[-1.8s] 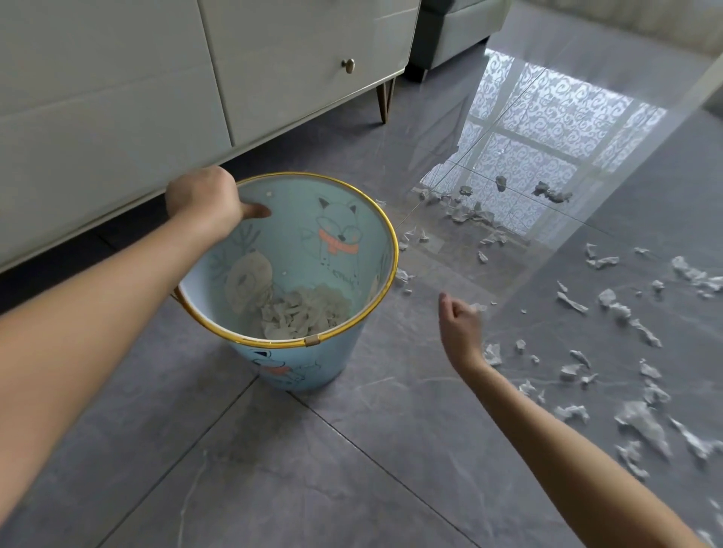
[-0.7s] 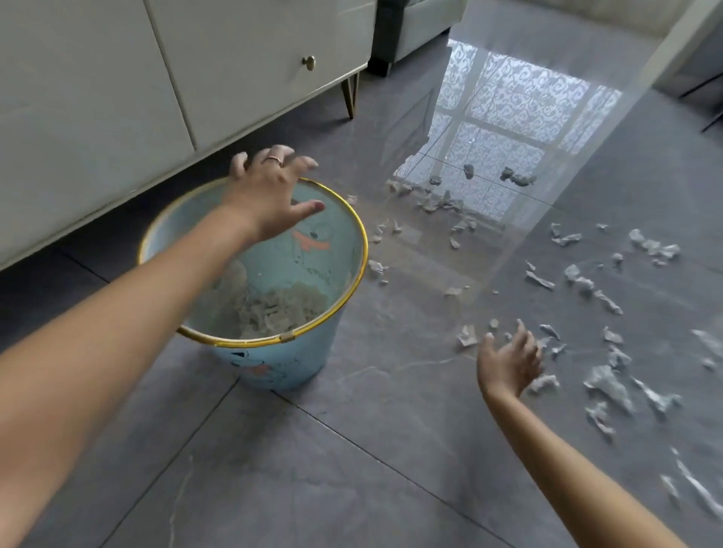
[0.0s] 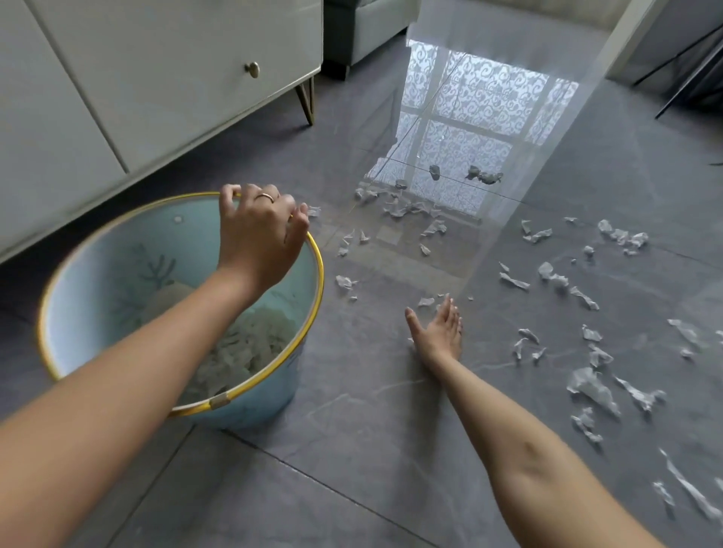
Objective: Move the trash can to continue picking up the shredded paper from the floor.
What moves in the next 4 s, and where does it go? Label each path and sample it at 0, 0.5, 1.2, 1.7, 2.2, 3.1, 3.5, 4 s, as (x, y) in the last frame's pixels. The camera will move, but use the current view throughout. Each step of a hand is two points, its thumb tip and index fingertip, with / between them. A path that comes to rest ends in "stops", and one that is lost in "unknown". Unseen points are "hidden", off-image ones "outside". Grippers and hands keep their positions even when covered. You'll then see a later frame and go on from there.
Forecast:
blue trash can with gold rim: (186, 311) (186, 311) (186, 311) (186, 311) (200, 310) (306, 351) (502, 418) (468, 363)
bunch of small white paper scraps: (429, 325) (424, 324) (412, 328) (415, 299) (209, 287) hidden hidden hidden
bunch of large white paper scraps: (601, 388) (601, 388) (601, 388) (601, 388) (601, 388) (601, 388) (601, 388) (588, 376)
left hand: (295, 201)/(278, 224) (295, 198)/(279, 220) (297, 199)/(280, 222) (297, 201)/(280, 221) (274, 218)/(281, 212) (338, 231)/(318, 213) (544, 280)/(527, 267) (512, 264)/(486, 250)
right hand: (410, 309)/(454, 297) (459, 295)/(467, 285) (389, 337)/(405, 325) (400, 266)/(410, 296) (208, 191)/(196, 267) (406, 278)/(410, 287) (563, 314)/(552, 307) (569, 368)/(608, 346)

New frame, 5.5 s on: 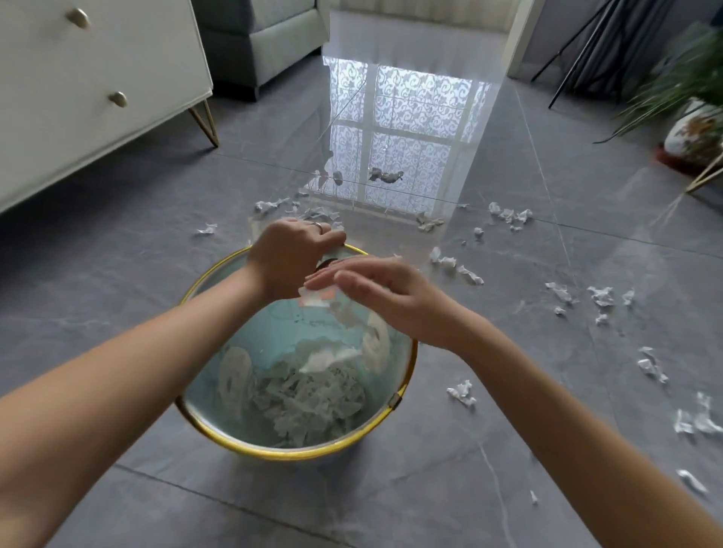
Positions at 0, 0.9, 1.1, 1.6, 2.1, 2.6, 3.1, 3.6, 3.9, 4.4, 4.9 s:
blue trash can with gold rim: (297, 353) (281, 356) (279, 359) (277, 357) (291, 355) (294, 355) (484, 381) (504, 388) (498, 384) (490, 387) (489, 385)
bunch of curled white paper scraps: hidden (416, 330) (410, 325) (425, 334) (391, 251) hidden hidden hidden hidden hidden hidden
bunch of long twisted paper scraps: (555, 433) (555, 433) (555, 433) (555, 433) (555, 433) (555, 433) (555, 433) (580, 437) (625, 445) (635, 447) (635, 447)
left hand: (348, 265)/(326, 252) (345, 258)/(329, 248) (345, 259)/(329, 249) (348, 259)/(329, 250) (343, 262)/(337, 247) (353, 259)/(322, 255) (536, 291)/(499, 284) (561, 302)/(521, 292) (561, 301)/(526, 291) (556, 297)/(539, 285) (557, 297)/(537, 283)
right hand: (341, 269)/(317, 277) (394, 342)/(440, 316) (388, 324)/(416, 293) (415, 319)/(422, 338) (357, 223)/(370, 249) (382, 265)/(367, 234) (519, 522)/(573, 438) (547, 446)/(533, 430) (612, 445)/(601, 420) (690, 413)/(714, 407) (716, 459)/(697, 441)

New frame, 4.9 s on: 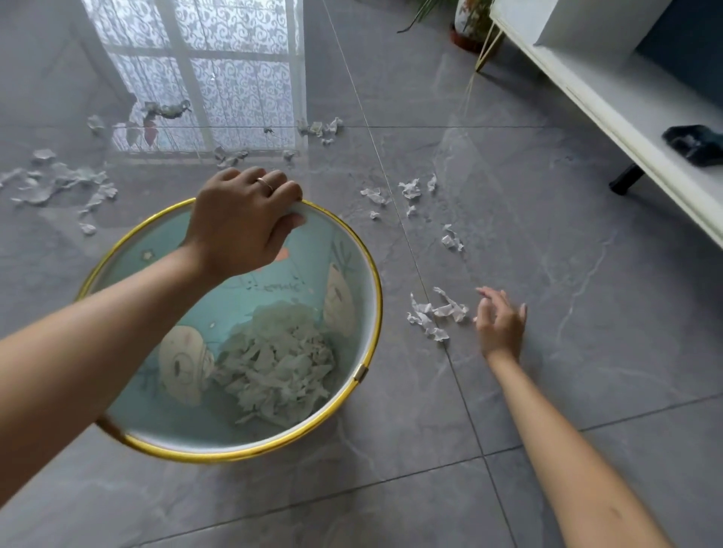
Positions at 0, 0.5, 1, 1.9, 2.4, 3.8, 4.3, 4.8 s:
blue trash can with gold rim: (229, 330) (233, 327) (230, 325) (248, 325) (242, 326) (298, 128) (297, 135) (294, 138)
bunch of long twisted paper scraps: (435, 314) (412, 314) (431, 303) hidden hidden hidden hidden hidden
bunch of crumpled white paper bits: (401, 194) (401, 194) (401, 194) (401, 194) (401, 194) (409, 192) (385, 195) (370, 199)
left hand: (300, 207)/(284, 197) (298, 208)/(283, 198) (300, 208)/(283, 199) (294, 212)/(283, 207) (278, 201)/(265, 192) (232, 146)/(238, 138) (229, 142)/(239, 143) (224, 144)/(233, 146)
right hand: (484, 301)/(480, 290) (390, 317)/(407, 297) (428, 291)/(432, 302) (302, 238)/(280, 247) (355, 275)/(337, 264) (414, 200)/(447, 189) (390, 181)/(408, 169) (367, 191)/(371, 191)

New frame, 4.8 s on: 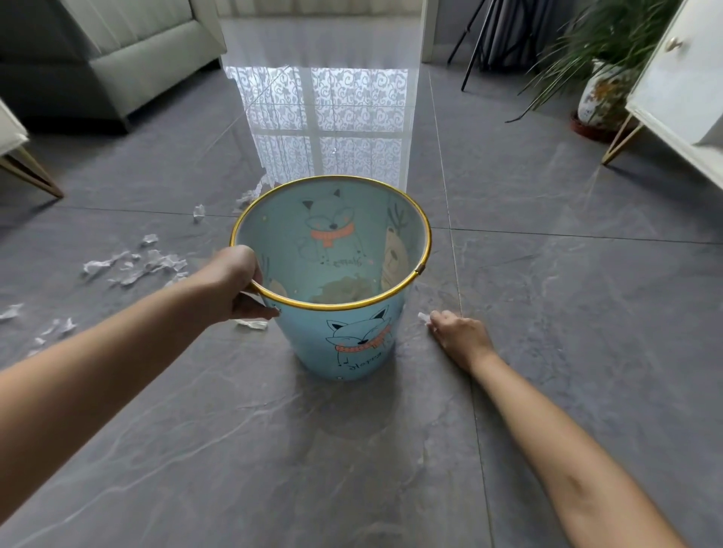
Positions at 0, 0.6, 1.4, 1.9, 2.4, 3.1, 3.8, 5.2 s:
blue trash can with gold rim: (332, 275) (336, 275) (184, 203) outside (21, 213) outside outside outside
bunch of crumpled white paper bits: (435, 323) (452, 163) hidden hidden hidden hidden hidden hidden
bunch of white paper wads and strips: hidden hidden (337, 312) (337, 312) (319, 303) (246, 297) (14, 122) hidden
left hand: (249, 282)/(257, 284) (249, 281)/(260, 287) (48, 190)/(80, 203) outside outside outside outside outside
right hand: (428, 319)/(435, 316) (434, 132)/(426, 163) (155, 122)/(172, 83) (199, 267)/(225, 239) (273, 304)/(309, 288) (201, 313)/(217, 296) outside (66, 373)/(113, 330)

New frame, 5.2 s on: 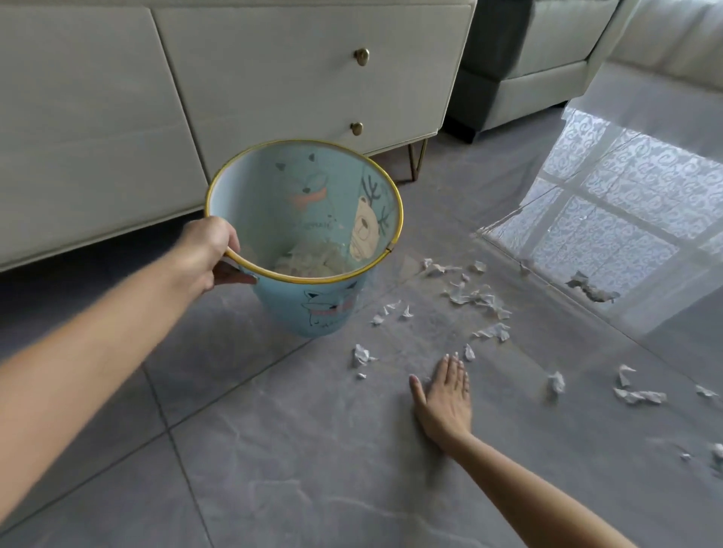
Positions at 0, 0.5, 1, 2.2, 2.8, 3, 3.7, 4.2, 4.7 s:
blue trash can with gold rim: (305, 234) (269, 237) (283, 233) (310, 250) (356, 250) (352, 242) stops
bunch of tiny white paper scraps: (363, 356) (383, 316) (372, 270) (372, 173) hidden hidden hidden hidden hidden
bunch of torn white paper shreds: (474, 298) (474, 298) (474, 298) (474, 298) (474, 298) (474, 298) (458, 286) (431, 273) (488, 254)
left hand: (231, 252)/(239, 247) (202, 255)/(206, 251) (211, 237)/(220, 237) (234, 242)/(243, 244) (285, 239)/(291, 240) (288, 234)/(279, 236) (425, 187)/(415, 185) stops
right hand: (416, 373)/(453, 355) (368, 322)/(389, 289) (363, 280)/(364, 256) (347, 135)/(372, 168) (439, 189)/(432, 179) (499, 258)/(493, 247) (441, 287)/(482, 254) (414, 263)/(422, 247) (492, 215)/(491, 235)

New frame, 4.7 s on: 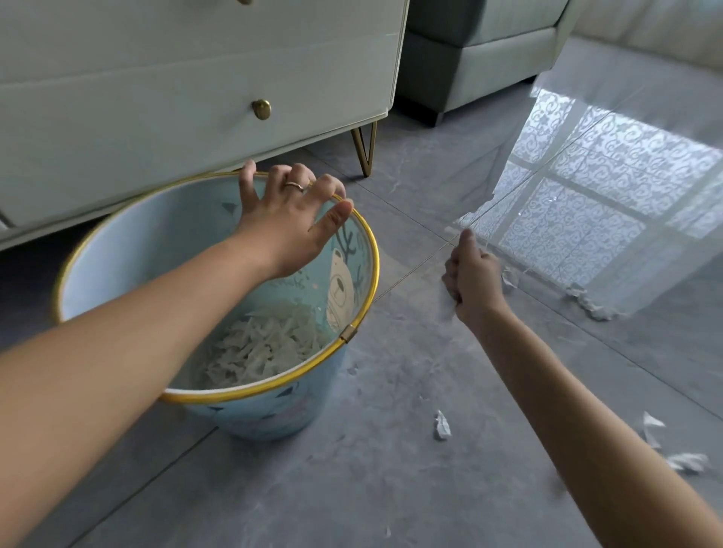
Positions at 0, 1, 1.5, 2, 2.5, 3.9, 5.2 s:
blue trash can with gold rim: (224, 303) (224, 303) (228, 314) (234, 312) (235, 317) (224, 420) (668, 356)
pair of small white paper scraps: (442, 425) (442, 425) (447, 430) (426, 474) (399, 530) hidden hidden
bunch of thin white paper scraps: (673, 450) (673, 450) (673, 450) (673, 450) (673, 450) (673, 450) (687, 506)
left hand: (346, 198)/(339, 193) (365, 321)/(332, 307) (355, 351)/(334, 318) (352, 345)/(330, 303) (351, 344)/(331, 315) outside outside
right hand: (465, 230)/(466, 260) (525, 356)/(518, 332) (455, 434)/(501, 402) outside/(380, 471) outside/(395, 528) (301, 375)/(333, 403) (697, 459)/(654, 473)

